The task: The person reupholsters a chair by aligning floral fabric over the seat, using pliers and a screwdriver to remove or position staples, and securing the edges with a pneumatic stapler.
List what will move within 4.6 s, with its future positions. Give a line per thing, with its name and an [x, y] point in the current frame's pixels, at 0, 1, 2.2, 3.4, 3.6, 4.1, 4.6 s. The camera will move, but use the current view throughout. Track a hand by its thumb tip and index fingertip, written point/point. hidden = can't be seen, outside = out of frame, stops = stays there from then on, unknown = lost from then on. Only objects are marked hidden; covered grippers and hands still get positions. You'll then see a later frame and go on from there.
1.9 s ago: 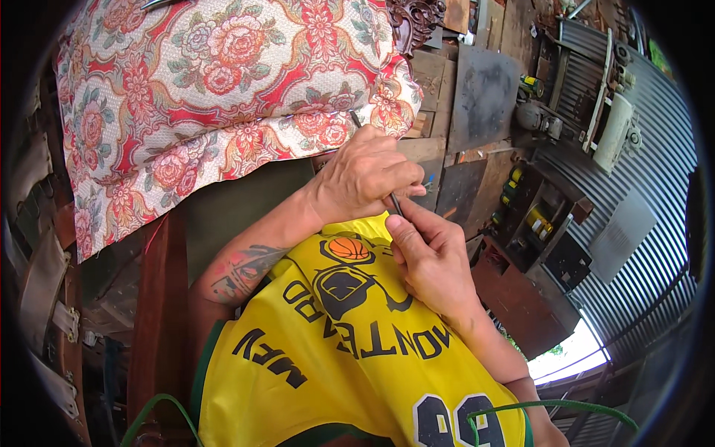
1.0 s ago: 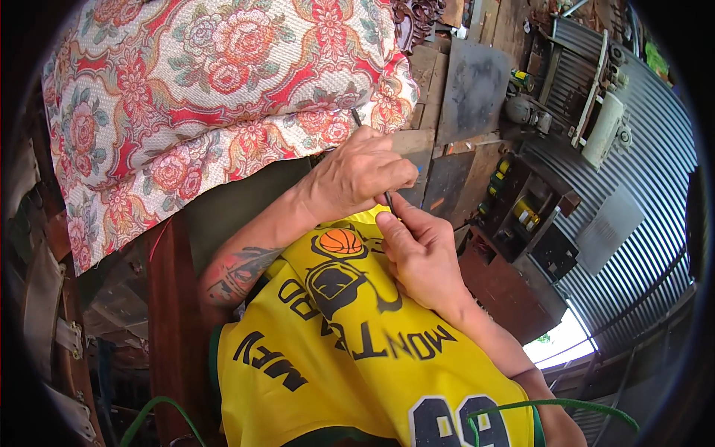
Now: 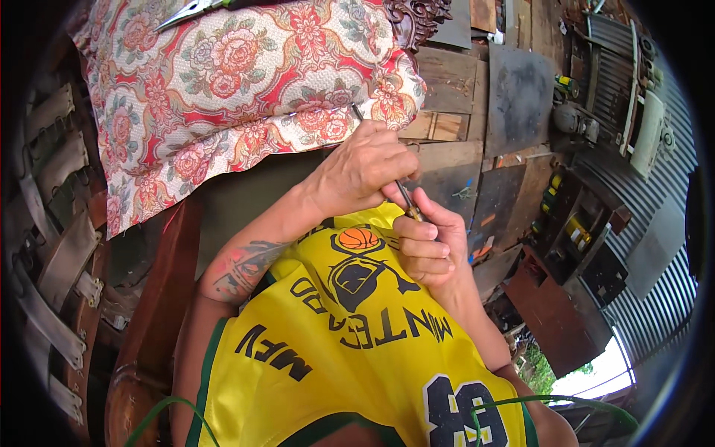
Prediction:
yellow-handled screwdriver: [402, 190] [212, 33] [164, 38] stops
green and black needle-nose pliers: [207, 6] [207, 6] [401, 167] [384, 164] [381, 163] [385, 188] [382, 175]
left hand: [409, 194]/[408, 175] [193, 59]/[188, 44] [339, 128]/[345, 115] [352, 139]/[348, 125] stops
right hand: [422, 190]/[390, 182] outside [395, 174]/[404, 200] [378, 183]/[388, 195] [379, 179]/[387, 196] [392, 148]/[363, 195] [365, 175]/[373, 196]

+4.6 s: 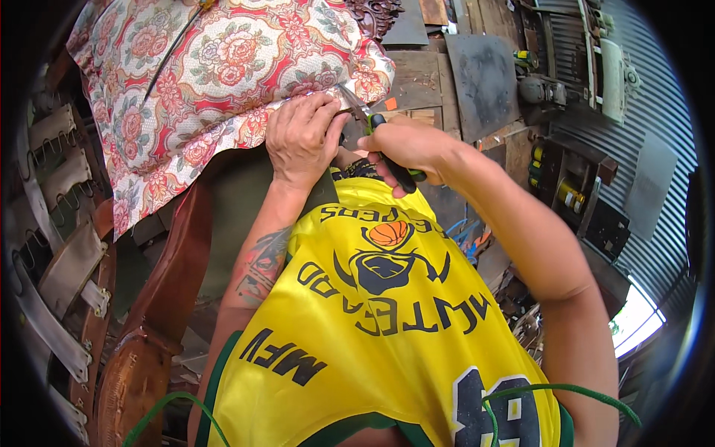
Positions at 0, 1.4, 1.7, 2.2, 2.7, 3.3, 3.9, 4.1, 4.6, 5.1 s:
green and black needle-nose pliers: [375, 125] [546, 69] [471, 136] [458, 165] [455, 149] [225, 46] [161, 30] stops
left hand: [343, 117]/[337, 105] [340, 113]/[334, 100] [327, 80]/[325, 74] [334, 86]/[315, 78] [325, 77]/[307, 82] [347, 108]/[344, 94] [349, 123]/[341, 95] [353, 124]/[341, 94] [338, 129]/[338, 108] [337, 127]/[338, 107]
right hand: [361, 140]/[371, 157] [519, 60]/[515, 83] [458, 140]/[462, 154] [450, 171]/[459, 178] [444, 152]/[444, 163] [246, 55]/[221, 32] outside/[203, 4] [345, 5]/outside [355, 97]/[349, 89] [349, 98]/[350, 92]

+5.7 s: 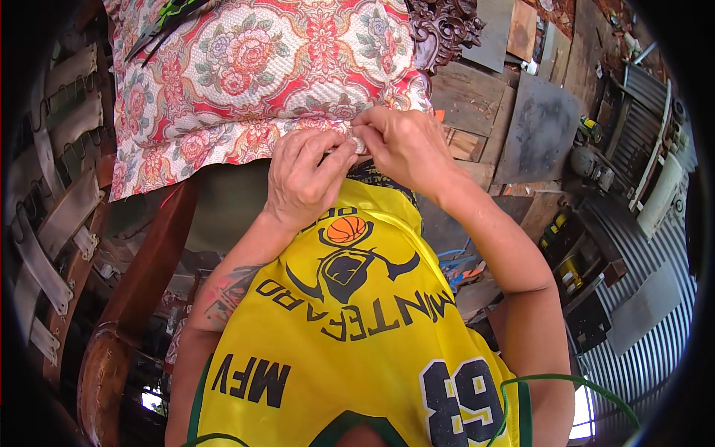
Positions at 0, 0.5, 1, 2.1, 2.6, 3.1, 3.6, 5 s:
orange pneumatic stapler: hidden hidden hidden hidden [602, 104] [468, 183] [421, 145] [391, 115]
left hand: [345, 158]/[351, 144] [351, 160]/[355, 138] [368, 161]/[367, 126] [363, 157]/[364, 122] [361, 159]/[362, 124] [359, 161]/[364, 129] [354, 160]/[361, 137] unknown
right hand: [364, 131]/[364, 127] [411, 102]/[412, 115] [436, 91]/[443, 92] unknown

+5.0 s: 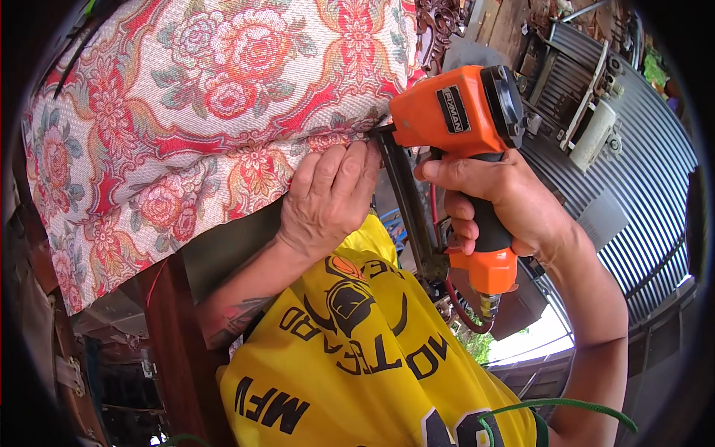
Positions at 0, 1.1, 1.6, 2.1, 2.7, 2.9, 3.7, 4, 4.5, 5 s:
yellow-handled screwdriver: [78, 54] [78, 54] [78, 54] [78, 54] [78, 54] [78, 54] [78, 54] [78, 54] outside [439, 157]
orange pneumatic stapler: [452, 145] [497, 185] [454, 217] [444, 197] [440, 184] [457, 178] hidden hidden hidden hidden
right hand: [431, 172]/[433, 173] [473, 218]/[473, 204] [449, 246]/[450, 228] [438, 219]/[441, 207] [435, 204]/[439, 191] [457, 199]/[454, 174] unknown

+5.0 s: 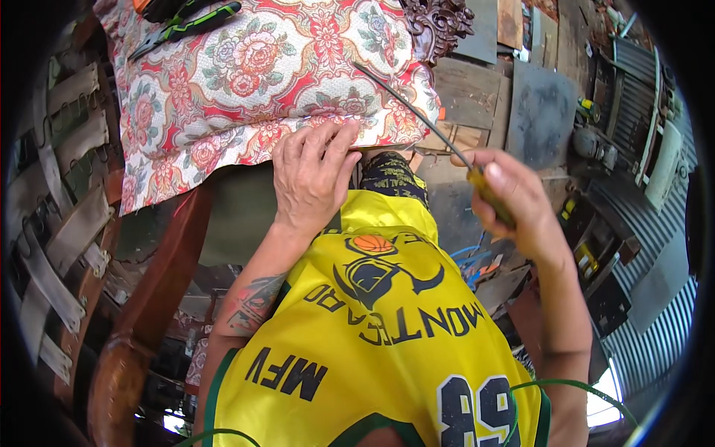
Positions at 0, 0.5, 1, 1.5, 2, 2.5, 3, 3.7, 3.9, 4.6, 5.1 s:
yellow-handled screwdriver: [445, 141] [414, 181] [417, 186] [421, 175] [423, 167] [423, 158] [418, 160] [421, 168] [418, 168] [409, 172] [407, 179]
left hand: [352, 157]/[354, 128] [358, 157]/[358, 130] [373, 149]/[368, 122] [385, 155]/[386, 131] [385, 152]/[387, 129] [376, 180]/[369, 164] [359, 126]/[362, 118] [368, 133]/[369, 131] [368, 130]/[366, 128] [365, 128]/[355, 121] [361, 126]/[356, 118]
right hand: [484, 170]/[459, 172] [428, 212]/[422, 216] [440, 199]/[421, 193] [449, 188]/[429, 179] [455, 177]/[433, 173] [452, 167]/[432, 166] [448, 168]/[429, 170] [449, 177]/[429, 173] [438, 192]/[422, 181] [428, 203]/[422, 168] [417, 213]/[411, 184]

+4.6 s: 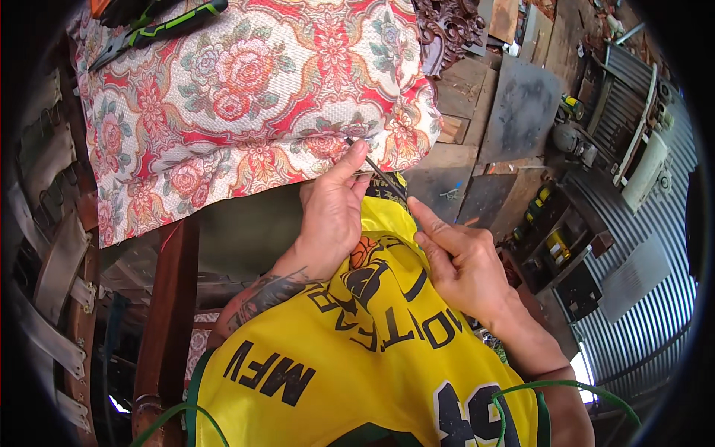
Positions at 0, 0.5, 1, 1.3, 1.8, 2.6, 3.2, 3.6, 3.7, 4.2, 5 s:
yellow-handled screwdriver: [407, 201] [401, 204] [405, 215] [412, 211] [412, 209] [412, 210] [392, 218] [387, 219] stops
left hand: [360, 147]/[346, 133] [355, 143]/[347, 130] [341, 146]/[344, 134] [345, 150]/[345, 135] [349, 151]/[344, 134] [350, 147]/[345, 131] [347, 149]/[344, 131] [345, 150]/[346, 132] [345, 148]/[346, 133] [346, 148]/[345, 133] [342, 144]/[349, 134]
right hand: [424, 234]/[419, 198] [410, 238]/[405, 208] [428, 227]/[403, 210] [440, 221]/[415, 206] [433, 225]/[413, 210] [422, 243]/[427, 219] [401, 240]/[381, 233] [396, 242]/[376, 235] [395, 242]/[376, 234] [388, 246]/[373, 237] [389, 243]/[370, 229]

